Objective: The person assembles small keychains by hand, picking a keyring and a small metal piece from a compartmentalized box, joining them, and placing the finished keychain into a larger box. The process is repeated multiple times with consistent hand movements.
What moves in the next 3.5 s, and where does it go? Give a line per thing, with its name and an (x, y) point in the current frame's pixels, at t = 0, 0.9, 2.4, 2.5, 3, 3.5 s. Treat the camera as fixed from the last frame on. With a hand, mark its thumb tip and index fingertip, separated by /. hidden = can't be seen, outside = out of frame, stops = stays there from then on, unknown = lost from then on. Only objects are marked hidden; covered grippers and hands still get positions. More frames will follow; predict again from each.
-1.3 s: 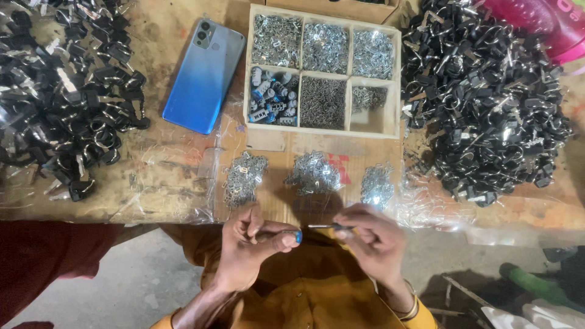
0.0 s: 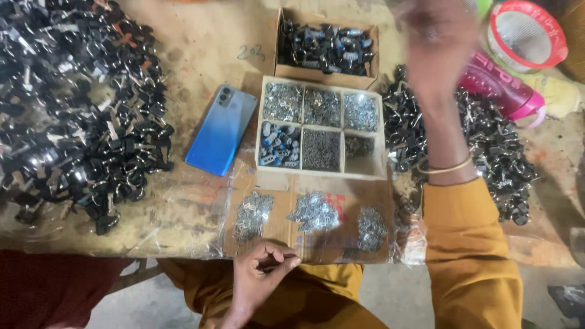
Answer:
black-headed key: hidden (412, 172) (350, 184) stops
blue-tipped lock cylinder: hidden hidden (291, 143) (295, 138) (320, 127) (315, 126)
left hand: (293, 258)/(279, 259) (290, 191)/(292, 181) (294, 149)/(294, 138) (299, 146)/(297, 133) (316, 137)/(319, 123) (313, 134)/(311, 126)
right hand: (403, 29)/(403, 3) (424, 164)/(421, 157) (315, 149)/(317, 141) (323, 144)/(322, 135) (332, 132)/(334, 126) (326, 128)/(322, 120)

